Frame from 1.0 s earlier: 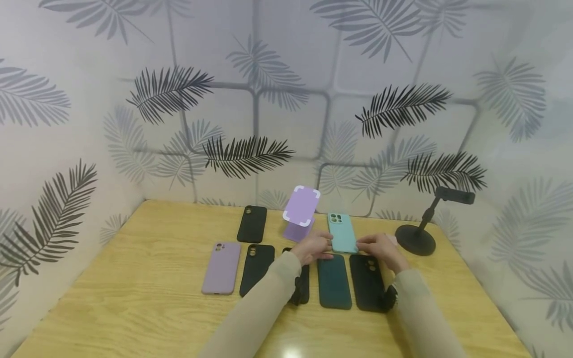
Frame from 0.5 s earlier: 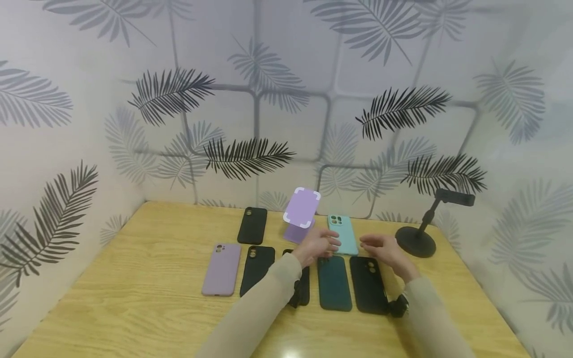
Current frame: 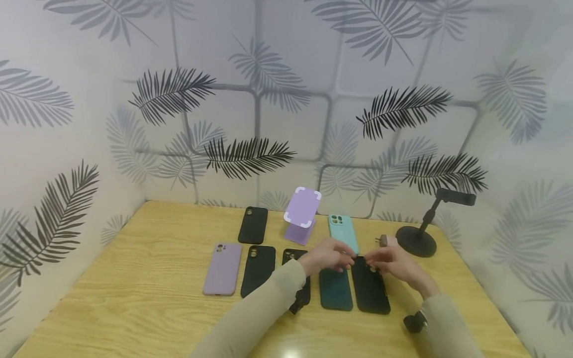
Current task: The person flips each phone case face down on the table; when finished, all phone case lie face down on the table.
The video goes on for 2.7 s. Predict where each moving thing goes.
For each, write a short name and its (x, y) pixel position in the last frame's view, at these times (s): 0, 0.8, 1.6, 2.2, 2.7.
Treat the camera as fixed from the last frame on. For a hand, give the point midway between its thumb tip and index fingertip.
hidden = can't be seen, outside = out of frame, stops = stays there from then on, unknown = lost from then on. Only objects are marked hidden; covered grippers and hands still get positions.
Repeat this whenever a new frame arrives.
right hand: (363, 254) (371, 267) (364, 257) (361, 257) (370, 252)

